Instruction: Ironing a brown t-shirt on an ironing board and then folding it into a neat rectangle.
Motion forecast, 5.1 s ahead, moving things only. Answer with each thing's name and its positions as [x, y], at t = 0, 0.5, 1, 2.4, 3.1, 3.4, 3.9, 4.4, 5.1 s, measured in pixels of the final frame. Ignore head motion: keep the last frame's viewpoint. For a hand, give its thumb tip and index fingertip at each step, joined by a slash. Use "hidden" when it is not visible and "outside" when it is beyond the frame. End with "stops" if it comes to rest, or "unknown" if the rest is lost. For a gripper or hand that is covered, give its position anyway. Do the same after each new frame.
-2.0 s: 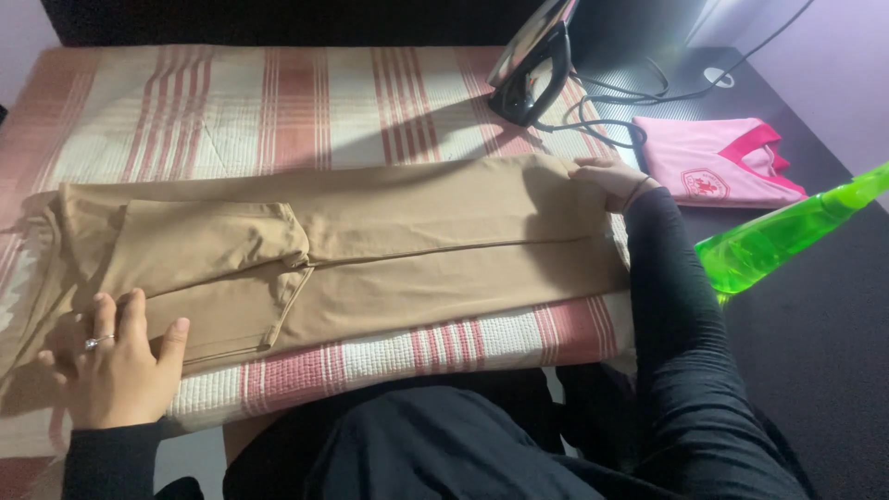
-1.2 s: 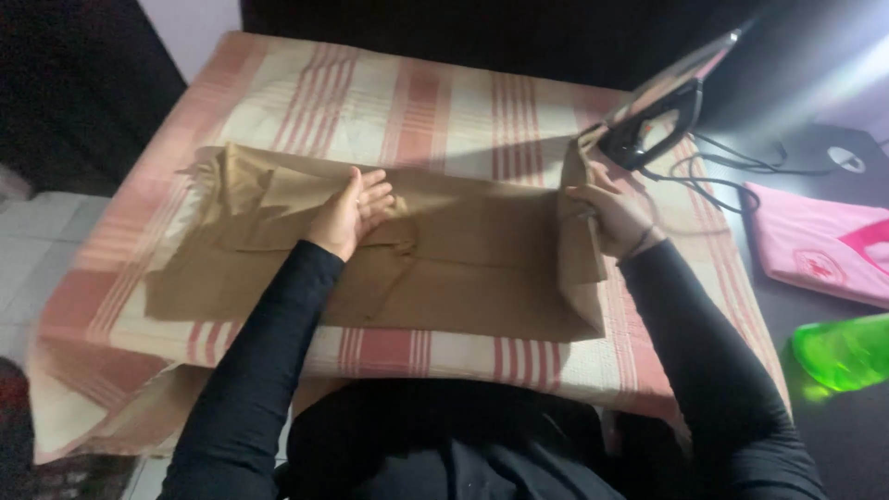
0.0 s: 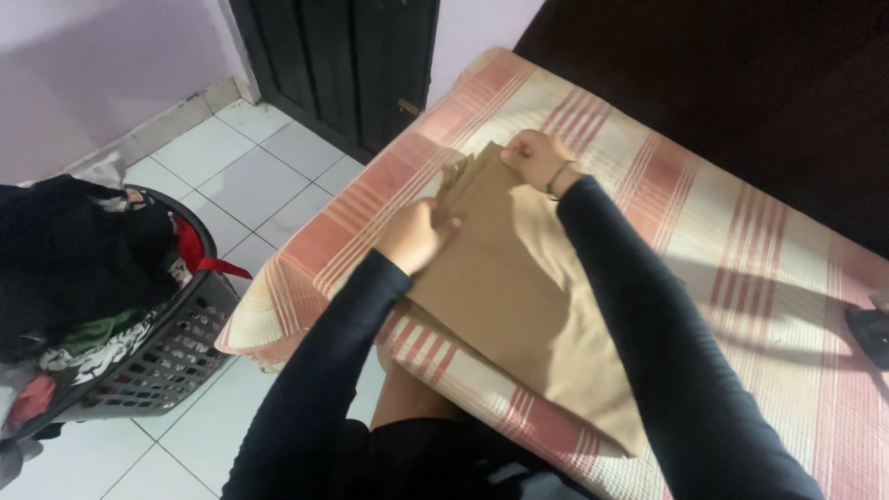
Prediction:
brown t-shirt: [507, 292] [495, 276] [523, 281] [547, 289] [513, 272] [499, 271] [628, 298] outside [710, 310]
left hand: [461, 220]/[436, 211] [422, 216]/[402, 211] [489, 201]/[475, 169] [489, 218]/[473, 186] [674, 286]/[663, 265] [663, 285]/[652, 270] [785, 197]/[778, 193] outside [586, 354]/[590, 357]
right hand: [501, 156]/[507, 151] [472, 150]/[480, 147] [556, 195]/[572, 208] [631, 447]/[631, 405] [616, 432]/[625, 439] [631, 429]/[630, 436] [768, 423]/[767, 428] outside [775, 442]/[799, 411]

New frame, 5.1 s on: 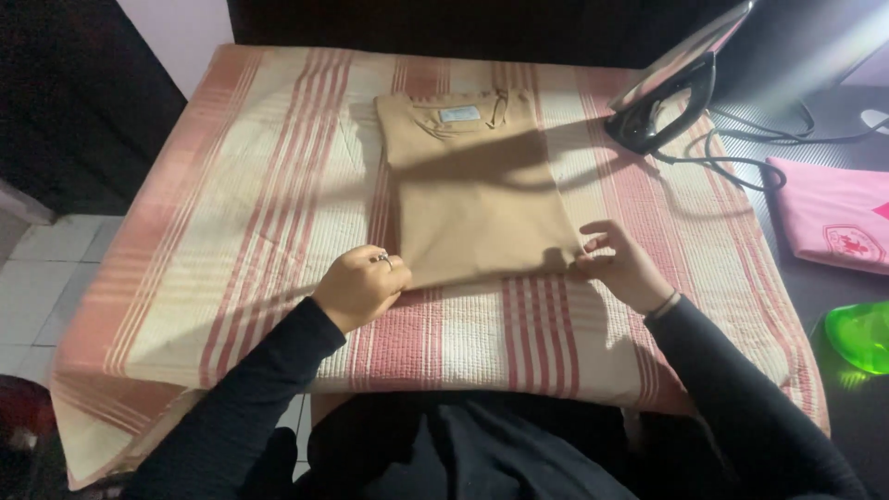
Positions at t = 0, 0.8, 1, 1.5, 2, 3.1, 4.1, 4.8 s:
brown t-shirt: [475, 192] [477, 235] [479, 237] [479, 222] [474, 213] [465, 238] stops
black clothes iron: [670, 90] [670, 90] [670, 90] [670, 90] [670, 90] [486, 278] [528, 227] [543, 212]
left hand: [397, 287]/[395, 289] [388, 132]/[376, 137] [386, 122]/[375, 129] [461, 170]/[445, 133] [436, 372]/[452, 320] [376, 340]/[377, 340] [411, 359]/[417, 332] [414, 358]/[420, 335]
right hand: [576, 265]/[582, 231] [536, 124]/[538, 130] [535, 114]/[540, 122] [496, 162]/[513, 122] [560, 313]/[542, 283] [487, 262]/[520, 241] [530, 175]/[548, 177] [536, 166]/[555, 168]

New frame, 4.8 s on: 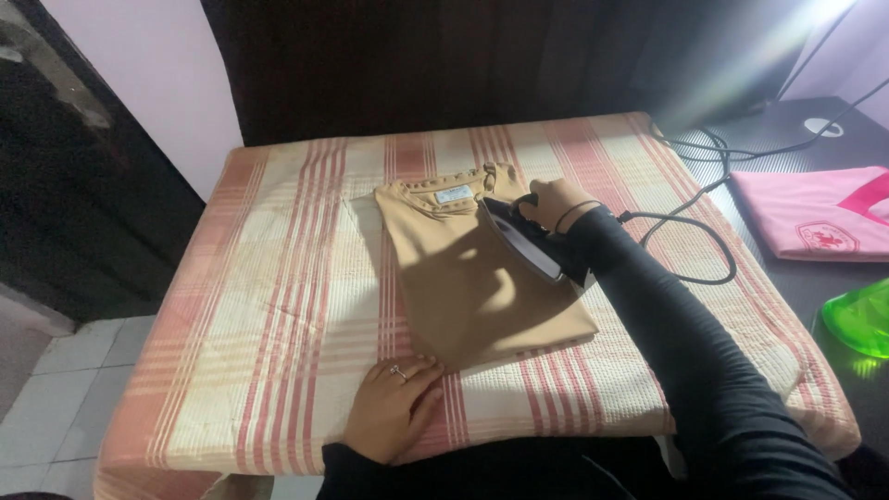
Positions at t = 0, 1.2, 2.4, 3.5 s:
black clothes iron: [535, 243] [526, 201] [491, 251] [438, 267]
left hand: [440, 392]/[442, 370] [435, 387]/[439, 368] [430, 394]/[435, 376] [420, 394]/[426, 379]
right hand: [522, 206]/[540, 205] [529, 167]/[540, 171] [475, 221]/[500, 214] [413, 232]/[446, 227]

